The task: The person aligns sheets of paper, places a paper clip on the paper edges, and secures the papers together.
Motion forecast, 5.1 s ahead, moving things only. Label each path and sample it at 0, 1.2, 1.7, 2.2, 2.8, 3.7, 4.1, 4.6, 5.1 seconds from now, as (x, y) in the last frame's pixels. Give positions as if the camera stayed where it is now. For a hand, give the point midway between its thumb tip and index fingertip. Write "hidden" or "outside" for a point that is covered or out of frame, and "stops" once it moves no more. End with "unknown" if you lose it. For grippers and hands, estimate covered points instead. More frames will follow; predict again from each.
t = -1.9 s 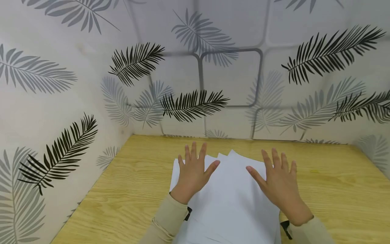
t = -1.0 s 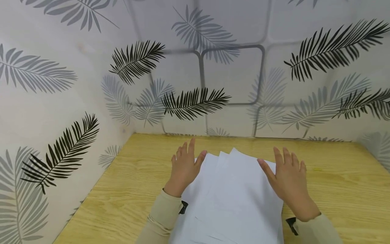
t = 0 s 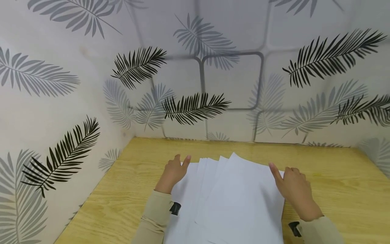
left hand: (186, 153) (183, 164) (182, 165) (182, 165) (183, 166) (184, 165) (184, 165) (188, 166) (190, 166)
right hand: (273, 166) (274, 174) (275, 174) unknown

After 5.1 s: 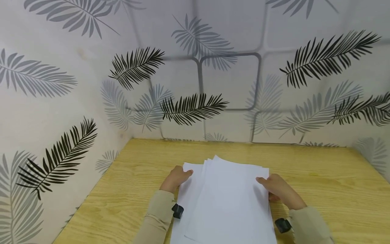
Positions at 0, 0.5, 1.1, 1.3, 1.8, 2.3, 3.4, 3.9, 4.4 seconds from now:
stack of white paper sheets: (224, 205) (225, 205) (226, 204) (227, 204) (226, 205) (227, 205) (227, 204) (227, 199) (228, 192)
left hand: (189, 167) (192, 167) (196, 169) (198, 170) (199, 170) (198, 170) (204, 175) (207, 166) (205, 159)
right hand: (258, 176) (255, 178) (253, 178) (252, 178) (250, 179) (250, 180) (251, 179) (251, 178) (251, 176)

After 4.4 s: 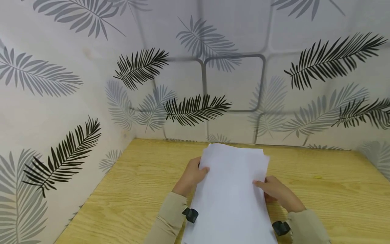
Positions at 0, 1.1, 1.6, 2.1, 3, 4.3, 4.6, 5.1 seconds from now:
stack of white paper sheets: (231, 194) (231, 181) (237, 168) (239, 155) (237, 155) (238, 157) stops
left hand: (208, 159) (204, 151) (207, 145) (207, 141) (207, 142) (213, 144) (211, 139) (209, 134)
right hand: (254, 178) (252, 159) (260, 149) (264, 147) (261, 147) (259, 148) (263, 141) (269, 136)

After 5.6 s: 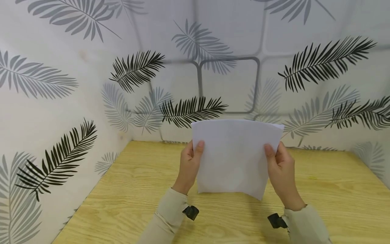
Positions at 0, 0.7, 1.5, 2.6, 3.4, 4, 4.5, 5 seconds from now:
stack of white paper sheets: (233, 160) (233, 158) (235, 155) (237, 170) (237, 180) (236, 186) (237, 190) (237, 193)
left hand: (205, 140) (211, 149) (214, 154) (218, 158) (216, 165) (207, 157) (203, 153) (202, 155)
right hand: (260, 142) (254, 150) (250, 157) (255, 162) (253, 170) (253, 174) (254, 177) (253, 179)

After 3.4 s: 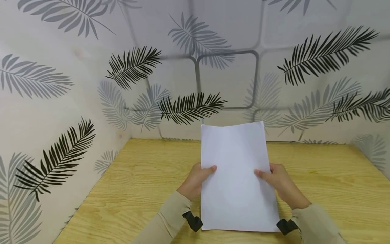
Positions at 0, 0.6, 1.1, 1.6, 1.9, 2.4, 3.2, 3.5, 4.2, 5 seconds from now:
stack of white paper sheets: (237, 176) (236, 182) (237, 187) (237, 189) (237, 189) (236, 190) (235, 189) (234, 190) stops
left hand: (216, 162) (206, 154) (202, 150) (202, 152) stops
right hand: (253, 166) (253, 170) (254, 173) (253, 175) (253, 176) (255, 178) (268, 179) (281, 172) (308, 165) (306, 167)

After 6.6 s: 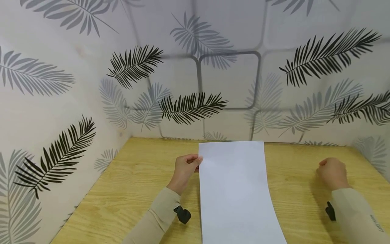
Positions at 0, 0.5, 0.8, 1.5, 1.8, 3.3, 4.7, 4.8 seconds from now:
stack of white paper sheets: (236, 192) (236, 193) (237, 193) (238, 194) (239, 194) (243, 195) (245, 197) (245, 197)
small yellow paper clip: hidden hidden hidden (280, 136) (272, 137) (226, 143) stops
left hand: (203, 154) (203, 155) (204, 155) (206, 155) (207, 155) (211, 155) (215, 157) (215, 157)
right hand: (312, 163) (308, 151) (302, 144) (276, 135) (269, 136) (228, 143) (225, 142) (225, 142)

